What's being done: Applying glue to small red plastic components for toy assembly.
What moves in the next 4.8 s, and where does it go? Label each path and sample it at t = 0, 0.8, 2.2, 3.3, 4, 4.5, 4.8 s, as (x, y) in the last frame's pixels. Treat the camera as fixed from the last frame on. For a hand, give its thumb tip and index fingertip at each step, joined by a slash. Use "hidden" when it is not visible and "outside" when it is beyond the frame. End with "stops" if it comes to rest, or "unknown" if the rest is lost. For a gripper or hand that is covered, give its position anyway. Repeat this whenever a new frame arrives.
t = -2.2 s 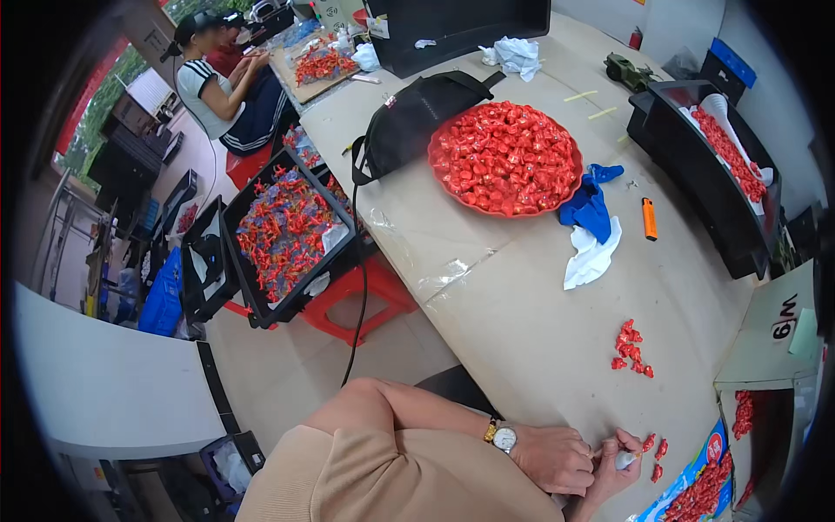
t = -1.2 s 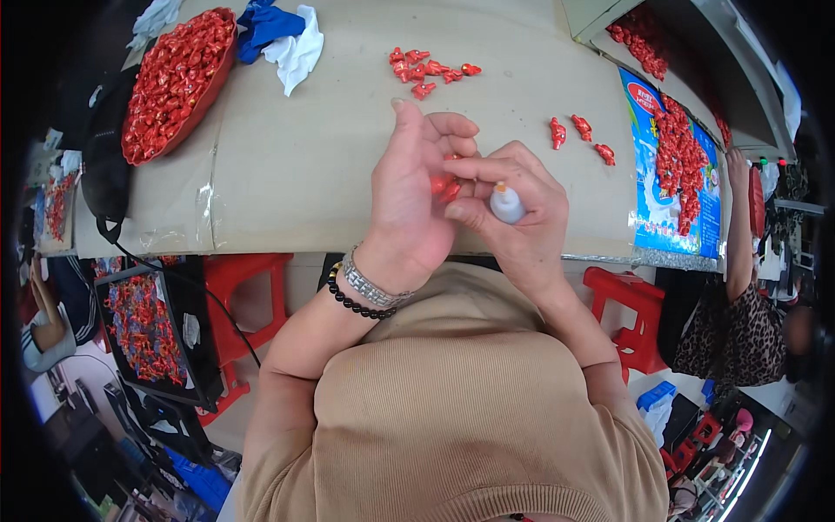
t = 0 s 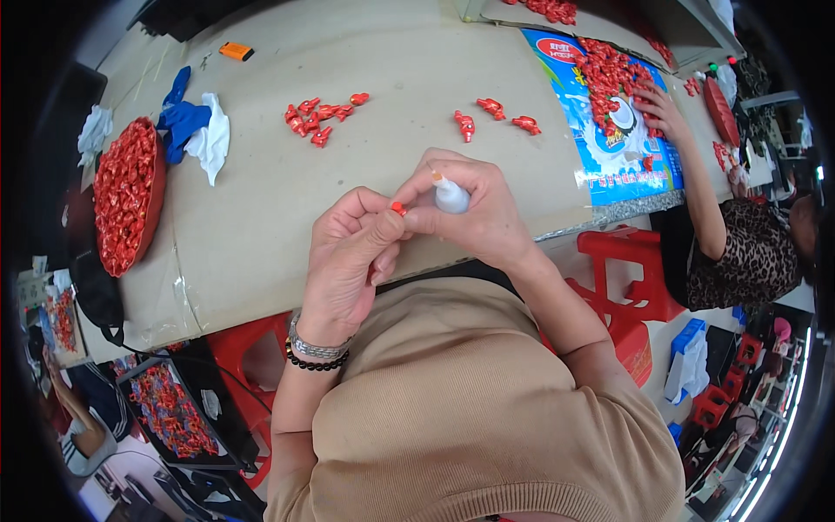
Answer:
white glue bottle with needle tip: (450, 194) (472, 175) (462, 201) stops
small red plastic toy half: (398, 207) (369, 193) (379, 198) (382, 199) (377, 198) stops
small red plastic toy half: (368, 219) (366, 237) (374, 242) (372, 243) (367, 243) hidden hidden
left hand: (392, 204)/(396, 215) (341, 181)/(374, 180) (352, 193)/(390, 187) (358, 196)/(391, 189) (357, 198)/(386, 187) (361, 199)/(374, 182) (365, 200)/(367, 180)
right hand: (406, 214)/(404, 200) (457, 193)/(457, 156) (462, 214)/(467, 194) (466, 209)/(473, 192) stops

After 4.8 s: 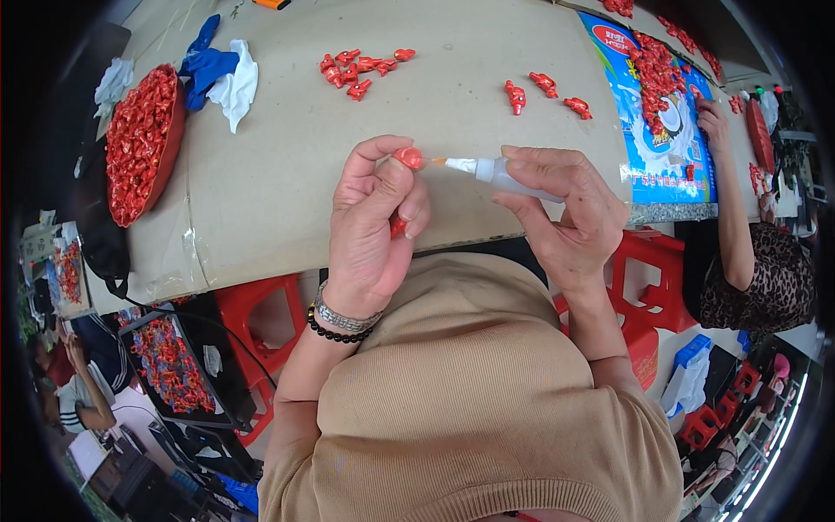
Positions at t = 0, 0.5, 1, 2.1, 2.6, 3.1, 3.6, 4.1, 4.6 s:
white glue bottle with needle tip: (510, 175) (509, 177) (517, 172) (510, 175) (507, 174) (505, 171) (507, 170) (516, 158) (496, 65)
small red plastic toy half: (408, 158) (404, 156) (406, 157) (400, 165) (411, 168) (415, 169) (413, 167) (410, 167) (371, 169)
small red plastic toy half: hidden hidden (395, 207) (402, 211) (408, 214) (410, 213) (409, 212) (406, 212) (361, 221)
small red plastic toy half: (397, 227) (394, 226) (397, 231) (403, 234) (409, 236) (411, 235) (410, 235) (406, 235) (364, 243)
left hand: (399, 161)/(403, 140) (395, 162)/(393, 137) (386, 153)/(408, 151) (366, 152)/(409, 169) (377, 152)/(420, 171) (382, 155)/(421, 177) (378, 152)/(420, 172) (377, 153)/(414, 176) (350, 169)/(371, 168)
right hand: (510, 190)/(521, 170) (500, 194)/(519, 173) (503, 192)/(527, 168) (493, 197)/(517, 169) (500, 190)/(513, 164) (498, 189)/(513, 165) (501, 187)/(512, 162) (507, 170)/(523, 138) (456, 94)/(455, 60)

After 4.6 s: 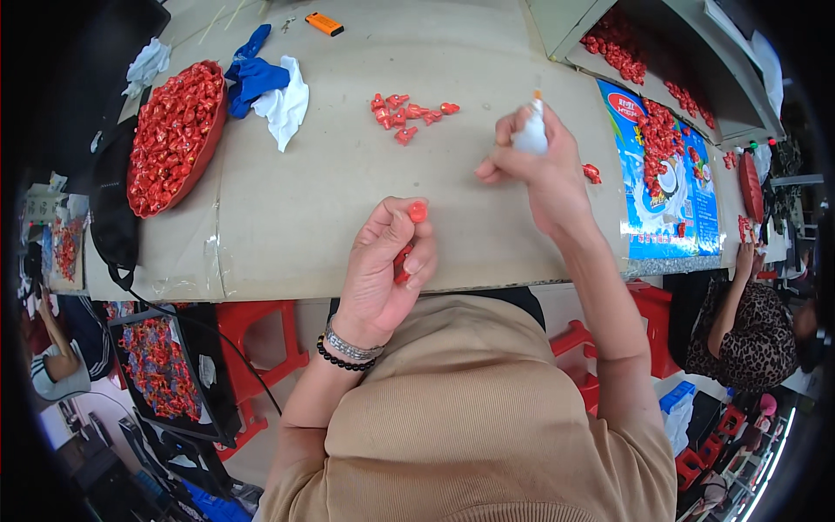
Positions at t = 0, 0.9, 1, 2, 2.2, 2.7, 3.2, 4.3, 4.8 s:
white glue bottle with needle tip: (531, 132) (532, 169) (532, 173) (502, 211) (502, 210) (514, 226) (524, 227) (529, 222) (535, 227)
small red plastic toy half: (416, 211) (427, 196) (429, 197) (437, 209) (440, 210) (449, 222) (462, 221) (469, 215) (467, 214)
small red plastic toy half: (449, 108) (468, 175) (466, 178) (449, 210) (451, 211) (459, 220) (471, 218) (476, 212) (485, 217)
small red plastic toy half: (402, 257) hidden hidden (399, 239) (403, 238) hidden hidden hidden hidden
small red plastic toy half: (402, 278) (410, 262) (411, 262) hidden hidden hidden hidden hidden hidden
left hand: (398, 209)/(416, 211) (413, 199)/(427, 194) (415, 198)/(427, 194) (432, 216)/(431, 211) (436, 218)/(434, 216) (444, 226)/(441, 222) (461, 228)/(453, 213) (465, 225)/(461, 205) (463, 220)/(460, 209)
right hand: (494, 153)/(496, 121) (475, 178)/(482, 168) (473, 184)/(480, 173) (455, 220)/(469, 207) (453, 224)/(466, 212) (467, 229)/(475, 223) (473, 232)/(489, 225) (475, 228)/(491, 223) (486, 236)/(490, 225)

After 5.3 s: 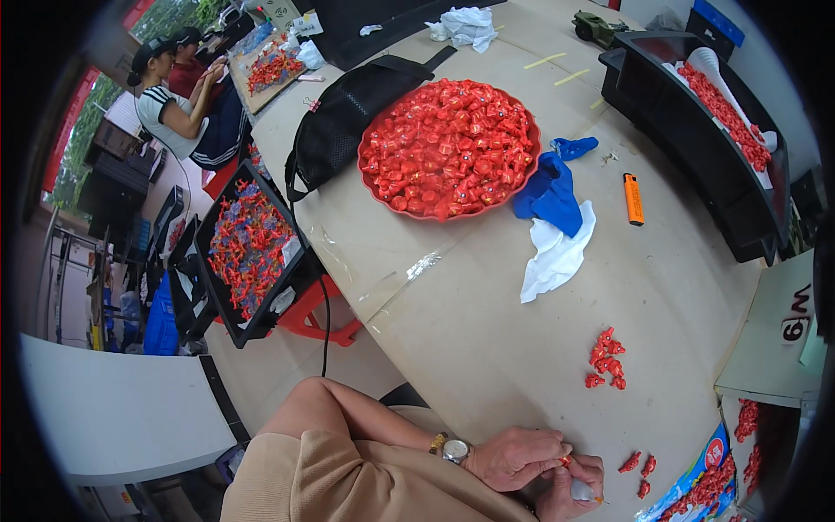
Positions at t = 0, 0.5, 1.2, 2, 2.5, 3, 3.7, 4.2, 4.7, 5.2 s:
white glue bottle with needle tip: (583, 491) (584, 487) (586, 481) (581, 476) (578, 477) (583, 480) (581, 482) (604, 497) (645, 506) (600, 494)
small red plastic toy half: (564, 459) (565, 459) (564, 454) (564, 450) (561, 457) (565, 456) (560, 472) (588, 473) (641, 474) (636, 488)
small red plastic toy half: (568, 462) (570, 460) (570, 455) (568, 459) (563, 466) (569, 465) (568, 477) (596, 481) (641, 483) (636, 495)
small red plastic toy half: hidden hidden hidden hidden hidden hidden hidden (531, 452) (555, 447) (552, 453)
small red plastic toy half: hidden hidden hidden hidden hidden hidden hidden (519, 459) (518, 461) (511, 475)
left hand: (558, 459)/(561, 457) (559, 457)/(564, 453) (559, 449)/(564, 445) (552, 439)/(557, 431) (553, 446)/(558, 434) (561, 439)/(555, 438) (560, 455)/(542, 450) (564, 430)/(567, 438) (552, 446)/(572, 435) (550, 431)/(550, 449)
right hand: (557, 465)/(564, 465) (560, 459)/(570, 464) (564, 454)/(571, 457) (559, 452)/(567, 450) (552, 456)/(563, 453) (564, 459)/(575, 454) (563, 459)/(566, 461) (594, 473)/(601, 470) (642, 488)/(656, 482) (584, 492)/(610, 482)

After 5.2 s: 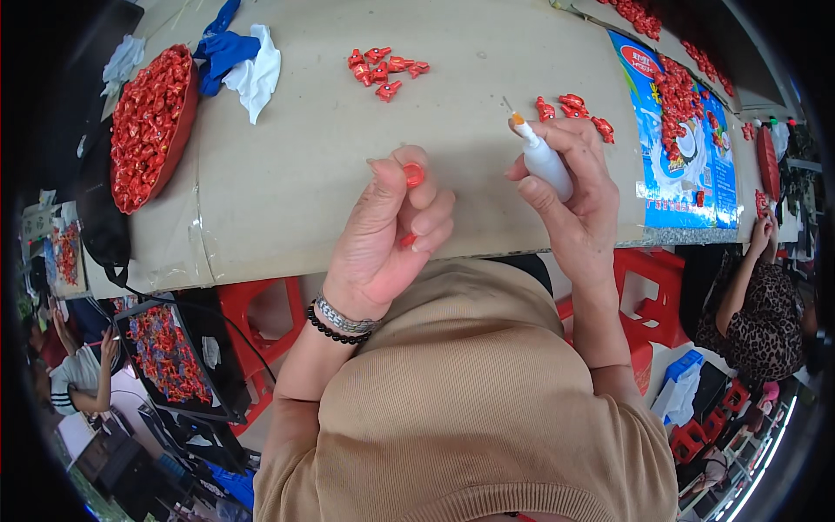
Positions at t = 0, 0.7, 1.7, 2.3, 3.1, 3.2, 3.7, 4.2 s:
white glue bottle with needle tip: (544, 162) (529, 195) (515, 195) stops
small red plastic toy half: (412, 175) (424, 175) (430, 179) (429, 179) (423, 178) stops
left hand: (369, 159)/(409, 177) (396, 161)/(426, 171) (396, 165)/(438, 178) (400, 168)/(433, 177) (405, 172)/(424, 160) (406, 174)/(420, 160) (410, 180)/(411, 161) (410, 181)/(408, 157)
right hand: (529, 180)/(532, 137) (524, 214)/(548, 193) (535, 204)/(527, 189) (539, 201)/(531, 186) (536, 202)/(532, 189) (535, 203)/(530, 190) (525, 208)/(529, 194) (528, 209)/(531, 193)

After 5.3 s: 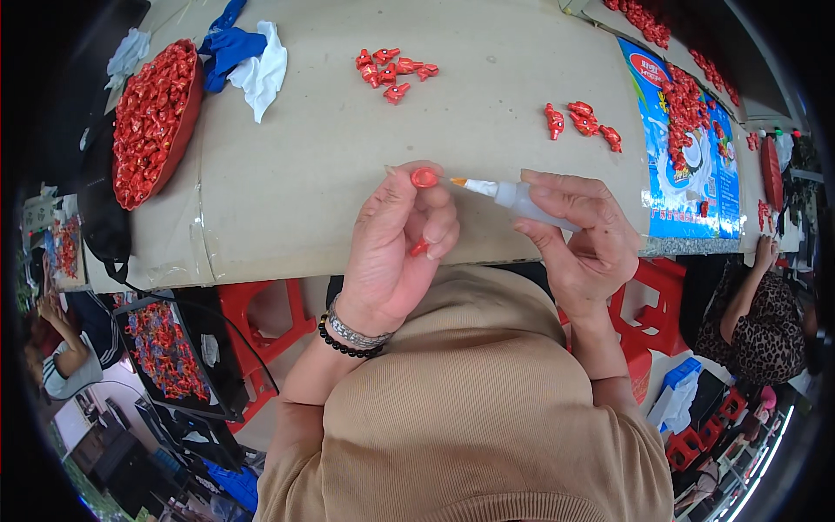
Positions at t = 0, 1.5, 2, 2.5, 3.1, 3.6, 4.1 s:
white glue bottle with needle tip: (526, 201) (529, 198) (523, 200) (525, 199) (516, 203) (544, 179) (501, 53)
left hand: (386, 165)/(434, 174) (399, 169)/(427, 155) (400, 171)/(418, 162) (403, 173)/(424, 162) (407, 174)/(435, 160) (404, 174)/(428, 159) (405, 176)/(434, 165)
right hand: (519, 220)/(541, 196) (520, 214)/(542, 193) (520, 216)/(536, 191) (521, 217)/(539, 195) (510, 220)/(529, 200) (527, 197)/(558, 147) (461, 83)/(473, 60)

